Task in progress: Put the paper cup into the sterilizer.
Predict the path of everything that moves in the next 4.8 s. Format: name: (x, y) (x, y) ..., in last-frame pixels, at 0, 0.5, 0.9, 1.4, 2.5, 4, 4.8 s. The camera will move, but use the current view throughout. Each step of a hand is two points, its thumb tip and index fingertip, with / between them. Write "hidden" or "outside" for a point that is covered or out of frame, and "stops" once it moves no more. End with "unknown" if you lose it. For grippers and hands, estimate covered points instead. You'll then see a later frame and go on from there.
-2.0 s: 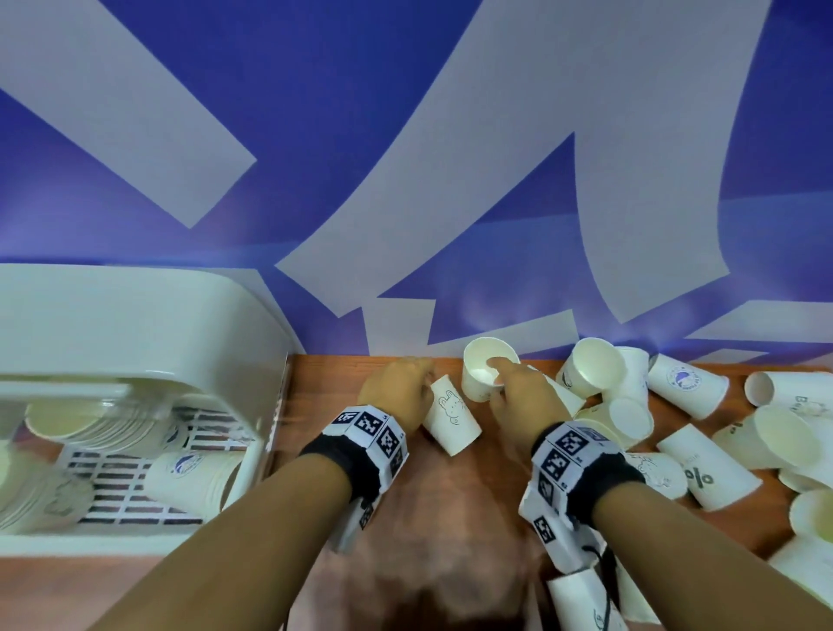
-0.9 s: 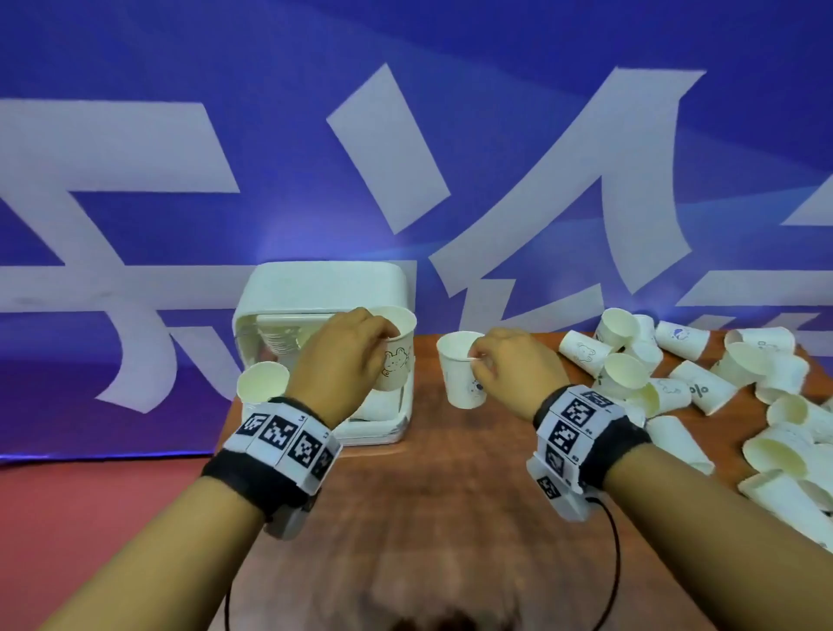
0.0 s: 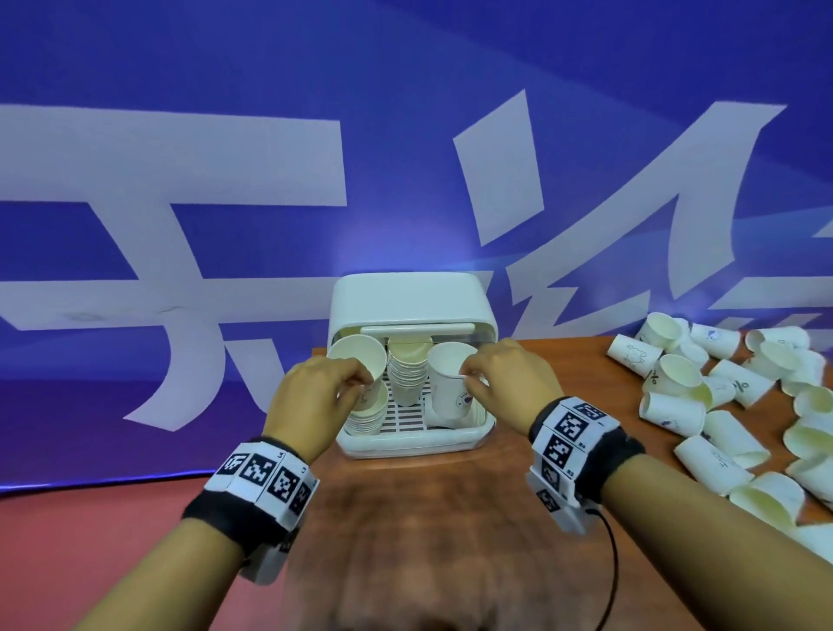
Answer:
white paper cup with bear drawing: (358, 368) (368, 362) (361, 389) (362, 392) hidden hidden hidden
white paper cup with small print: (450, 380) (443, 383) (433, 388) (404, 379) (361, 388) (367, 393) (367, 393)
white paper cup: (712, 466) (712, 466) (712, 466) (712, 466) (712, 466) (712, 466) (731, 486)
left hand: (359, 388)/(369, 383) (367, 383)/(375, 379) (349, 401)/(360, 398) (359, 405)/(360, 361) (357, 374)/(353, 325) (727, 456)/(727, 425) (727, 483)/(732, 453)
right hand: (468, 372)/(461, 373) (461, 373)/(453, 374) (447, 376)/(439, 378) (417, 373)/(416, 375) (383, 405)/(364, 384) (811, 485)/(762, 469) (800, 507)/(772, 495)

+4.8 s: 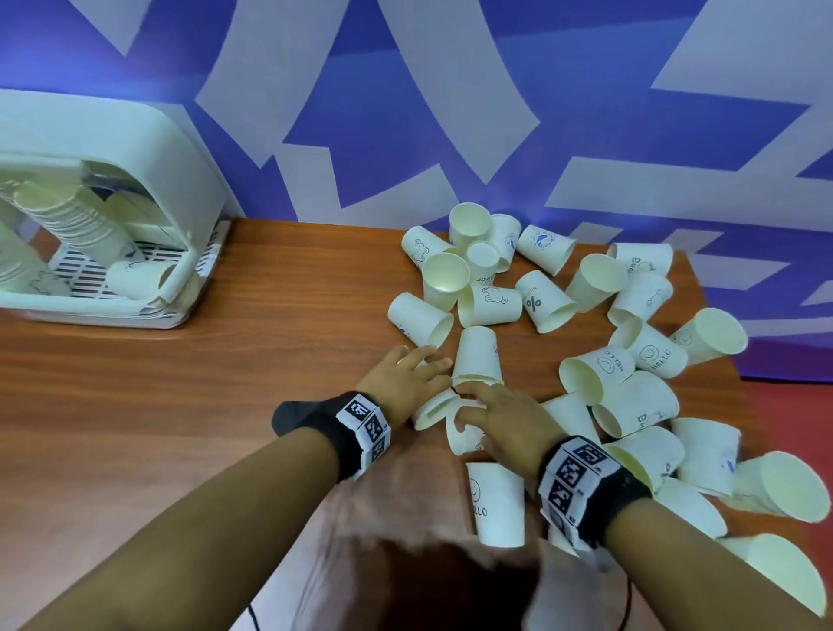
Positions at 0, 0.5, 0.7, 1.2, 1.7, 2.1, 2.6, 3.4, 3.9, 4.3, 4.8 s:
white paper cup: (436, 409) (377, 375) (284, 339) (13, 263) outside outside outside outside outside hidden hidden
white paper cup with animal doodle: (465, 427) (471, 386) (407, 346) (177, 311) (118, 278) (43, 259) outside outside outside outside outside
left hand: (422, 404)/(452, 374) (379, 406)/(372, 355) (279, 370)/(265, 345) (15, 304)/outside outside outside outside outside outside outside outside
right hand: (472, 440)/(455, 423) (483, 389)/(479, 378) (413, 349)/(414, 342) (168, 309)/(178, 301) (120, 286)/(127, 277) (32, 255)/(47, 251) outside outside outside outside outside

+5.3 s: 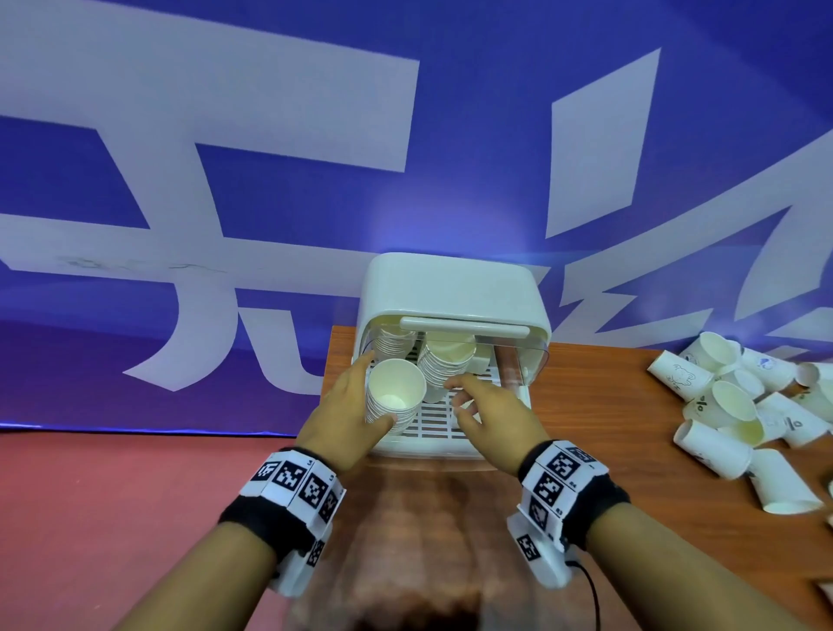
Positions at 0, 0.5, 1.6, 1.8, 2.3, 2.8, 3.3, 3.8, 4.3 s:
white paper cup with animal doodle: (396, 386) (404, 370) (440, 355) (432, 354) (446, 352) (438, 348) stops
stack of nested paper cups: (394, 401) (399, 388) (434, 372) (427, 371) (438, 366) (431, 364) stops
stack of nested paper cups: (446, 360) (446, 360) (492, 357) (497, 368) stops
left hand: (395, 416)/(374, 351) (393, 396)/(391, 364) (425, 384)/(423, 338) (422, 377)/(415, 332) (434, 382)/(433, 334) (432, 369)/(422, 318) (445, 405)/(433, 350) (673, 481)/(651, 416) (775, 477)/(761, 422)
right hand: (457, 407)/(440, 382) (418, 424)/(408, 382) (447, 392)/(451, 354) (443, 401)/(444, 354) (453, 388)/(460, 345) (456, 397)/(459, 338) (527, 434)/(521, 386) (733, 507)/(710, 456) (819, 506)/(796, 466)

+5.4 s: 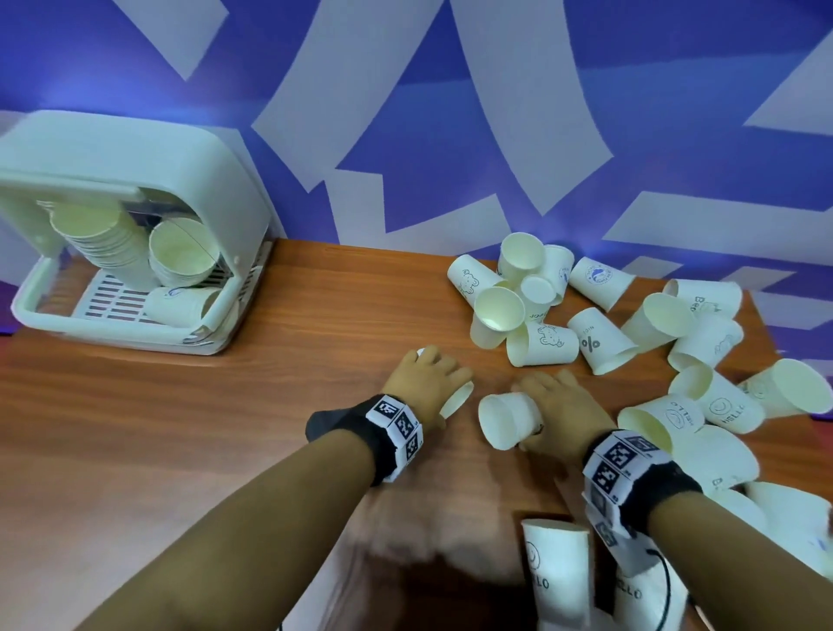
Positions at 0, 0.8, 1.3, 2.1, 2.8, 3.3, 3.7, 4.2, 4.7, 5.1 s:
white paper cup with blue logo: (449, 392) (158, 337) (12, 267) (39, 275) (69, 293) (92, 294) (61, 281) hidden hidden hidden
white paper cup: (509, 419) (226, 346) (110, 287) (65, 275) (67, 290) (79, 294) (65, 280) (73, 289) stops
left hand: (444, 416)/(467, 371) (147, 366)/(151, 304) (1, 282)/outside (19, 282)/(26, 241) (38, 297)/(49, 258) (41, 275)/(63, 267) (34, 282)/(41, 243) (9, 300)/(13, 243) (15, 290)/(26, 247) outside
right hand: (516, 445)/(510, 389) (187, 374)/(240, 302) (73, 313)/(108, 247) (7, 290)/(62, 235) (6, 308)/(56, 251) (17, 311)/(62, 255) outside/(40, 232) (21, 303)/(64, 247) (23, 316)/(69, 253) (38, 322)/(78, 267)

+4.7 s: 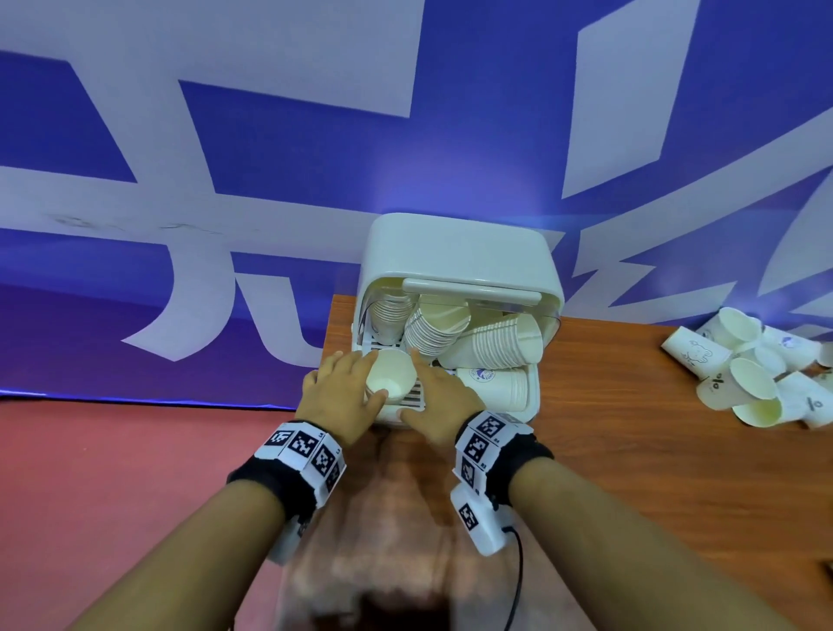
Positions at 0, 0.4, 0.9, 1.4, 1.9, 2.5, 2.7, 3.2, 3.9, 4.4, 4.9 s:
paper cup with HELLO smiley: hidden hidden hidden outside outside outside outside outside (640, 435) (422, 348) (394, 348)
paper cup with HELLO smiley: hidden hidden hidden hidden outside outside outside outside (731, 443) (518, 409) (483, 395)
left hand: (385, 385)/(373, 340) (476, 410)/(473, 345) (819, 540)/(798, 465) outside outside outside outside outside (633, 423)/(623, 411) (409, 359)/(412, 347) (394, 386)/(397, 379)
right hand: (394, 411)/(412, 344) (513, 426)/(513, 370) (827, 538)/(801, 477) outside outside outside outside outside (755, 430)/(735, 427) (543, 397)/(531, 392) (502, 386)/(493, 377)

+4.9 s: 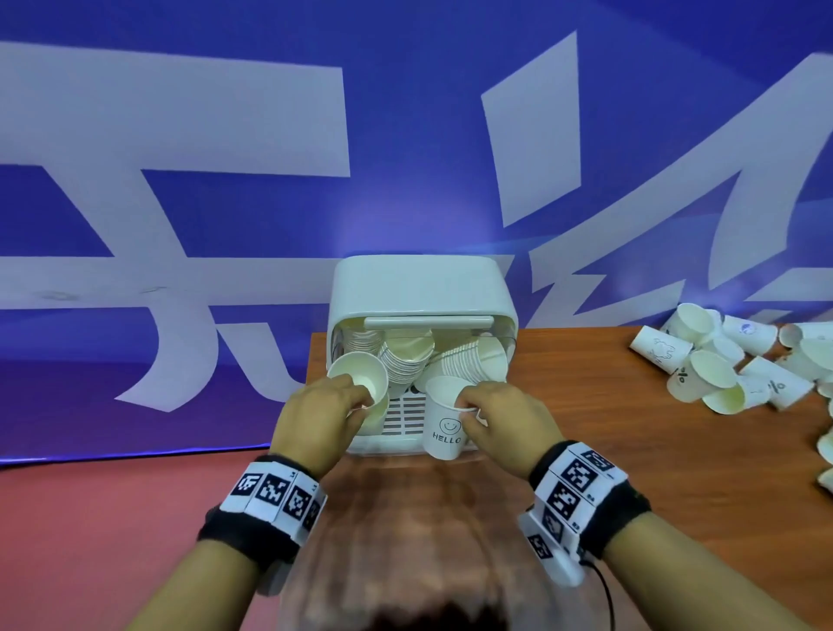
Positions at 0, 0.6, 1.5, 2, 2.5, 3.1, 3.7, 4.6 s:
paper cup with HELLO smiley: (359, 384) (372, 411) (363, 421) hidden hidden hidden hidden hidden
paper cup with HELLO smiley: (446, 418) (441, 421) (367, 387) (371, 394) (364, 401) (362, 400) (362, 400) hidden
left hand: (364, 419)/(366, 412) (343, 419)/(358, 419) (335, 405)/(340, 358) (343, 400)/(346, 356) (346, 415)/(347, 372) (488, 412)/(492, 381) (794, 490)/(782, 467) outside
right hand: (461, 409)/(454, 400) (454, 413)/(449, 406) (386, 399)/(386, 399) (388, 407)/(383, 406) (382, 421)/(365, 404) (512, 430)/(493, 420) (828, 500)/(805, 497) outside

